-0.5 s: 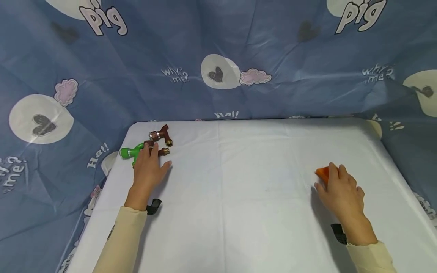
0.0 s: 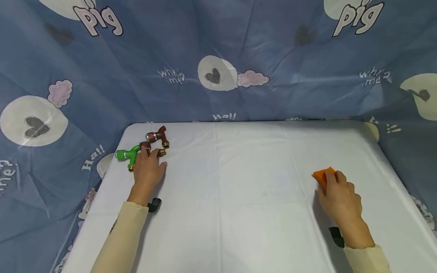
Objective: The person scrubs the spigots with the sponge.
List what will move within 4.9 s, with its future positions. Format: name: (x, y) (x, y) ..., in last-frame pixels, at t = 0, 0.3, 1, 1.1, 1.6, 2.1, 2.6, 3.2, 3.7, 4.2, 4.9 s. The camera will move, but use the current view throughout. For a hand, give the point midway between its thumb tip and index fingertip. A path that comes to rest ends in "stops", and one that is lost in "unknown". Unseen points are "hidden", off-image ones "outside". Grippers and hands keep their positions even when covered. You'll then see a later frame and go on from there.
brown spigot: (156, 152) (156, 151) (148, 148) (150, 150) (176, 160) (209, 172) (214, 176) (215, 181) (213, 181) (215, 182) (204, 174)
orange sponge: (322, 177) (323, 178) (322, 178) (320, 177) (281, 170) (222, 180) (240, 185) (231, 186) (228, 188) (243, 174) (220, 184)
left hand: (156, 156) (157, 153) (156, 153) (156, 155) (168, 157) (205, 168) (197, 165) (204, 174) (209, 175) (203, 173) (210, 175)
right hand: (318, 182) (320, 181) (321, 180) (318, 178) (275, 173) (219, 183) (238, 190) (231, 189) (230, 189) (242, 180) (221, 187)

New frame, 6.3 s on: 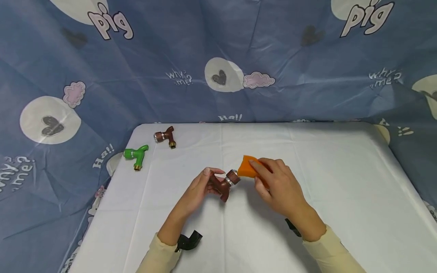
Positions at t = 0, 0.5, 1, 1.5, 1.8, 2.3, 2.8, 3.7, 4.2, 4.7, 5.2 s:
brown spigot: (223, 187) (213, 179) (216, 180) (217, 177) (210, 174) (216, 171) (219, 170) (220, 173) (212, 180) (211, 188) (215, 188)
orange sponge: (249, 168) (226, 188) (242, 184) (231, 190) (232, 195) (224, 186) (231, 186) (245, 180) (228, 187) (227, 192) (236, 186)
left hand: (212, 171) (212, 171) (208, 172) (209, 169) (202, 165) (207, 165) (210, 166) (205, 165) (209, 167) (215, 167) (216, 170)
right hand: (249, 170) (227, 191) (243, 185) (229, 192) (230, 198) (224, 188) (229, 189) (243, 185) (228, 192) (225, 197) (233, 191)

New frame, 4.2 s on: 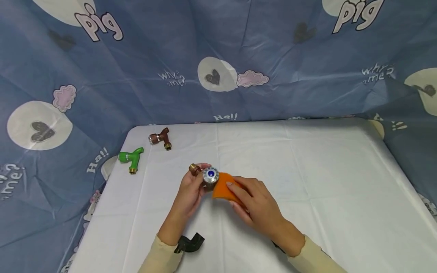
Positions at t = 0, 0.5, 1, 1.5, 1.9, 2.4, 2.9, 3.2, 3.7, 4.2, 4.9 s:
brown spigot: (208, 180) (207, 189) (211, 189) (208, 191) (214, 192) (211, 189) (214, 199) (214, 194) (215, 182) (217, 183) (220, 186)
orange sponge: (225, 187) (224, 193) (232, 186) (225, 196) (235, 190) (227, 208) (229, 194) (230, 202) (224, 210) (224, 210) (247, 195)
left hand: (205, 168) (211, 167) (213, 170) (212, 171) (214, 170) (211, 167) (218, 173) (214, 170) (209, 164) (209, 165) (212, 167)
right hand: (224, 193) (222, 198) (229, 192) (224, 198) (236, 189) (231, 206) (231, 189) (230, 198) (220, 208) (222, 207) (242, 196)

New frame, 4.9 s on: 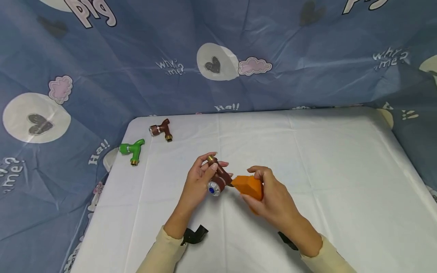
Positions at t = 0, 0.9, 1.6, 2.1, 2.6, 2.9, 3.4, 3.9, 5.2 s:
brown spigot: (221, 178) (218, 175) (224, 194) (233, 192) (234, 197) (234, 191) (233, 196) (232, 188) (231, 192)
orange sponge: (249, 187) (248, 183) (230, 181) (246, 170) (238, 176) (249, 170) (242, 176) (251, 173) (249, 175)
left hand: (212, 159) (207, 155) (221, 169) (224, 176) (224, 178) (228, 179) (229, 184) (229, 182) (223, 179)
right hand: (243, 189) (244, 183) (229, 178) (241, 170) (235, 175) (246, 170) (240, 175) (249, 173) (248, 174)

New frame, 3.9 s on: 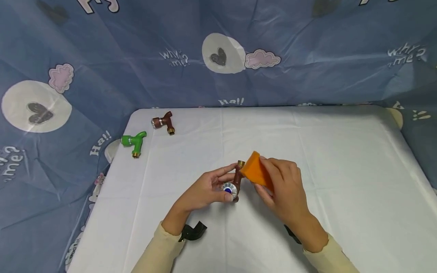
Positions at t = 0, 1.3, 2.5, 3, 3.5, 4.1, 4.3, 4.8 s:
brown spigot: (235, 185) (233, 188) (225, 180) (227, 173) (222, 177) (223, 169) (221, 176) (218, 178)
orange sponge: (255, 171) (253, 172) (239, 180) (257, 167) (237, 181) (249, 178) (236, 187) (257, 166)
left hand: (231, 178) (226, 175) (219, 170) (215, 165) (210, 165) (211, 165) (212, 164) (208, 171)
right hand: (252, 170) (252, 171) (239, 179) (256, 168) (237, 180) (249, 179) (238, 187) (255, 168)

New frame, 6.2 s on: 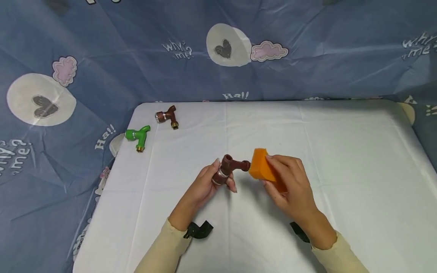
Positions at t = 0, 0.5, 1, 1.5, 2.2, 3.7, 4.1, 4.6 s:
brown spigot: (228, 166) (238, 156) (230, 162) (235, 158) (234, 168) (232, 171) (234, 169) (238, 171)
orange sponge: (262, 166) (232, 175) (246, 178) (232, 177) (262, 159) (243, 176) (255, 172) (266, 167)
left hand: (222, 169) (226, 167) (224, 165) (226, 165) (226, 171) (228, 175) stops
right hand: (260, 169) (231, 180) (243, 181) (230, 180) (261, 163) (242, 179) (251, 175) (263, 170)

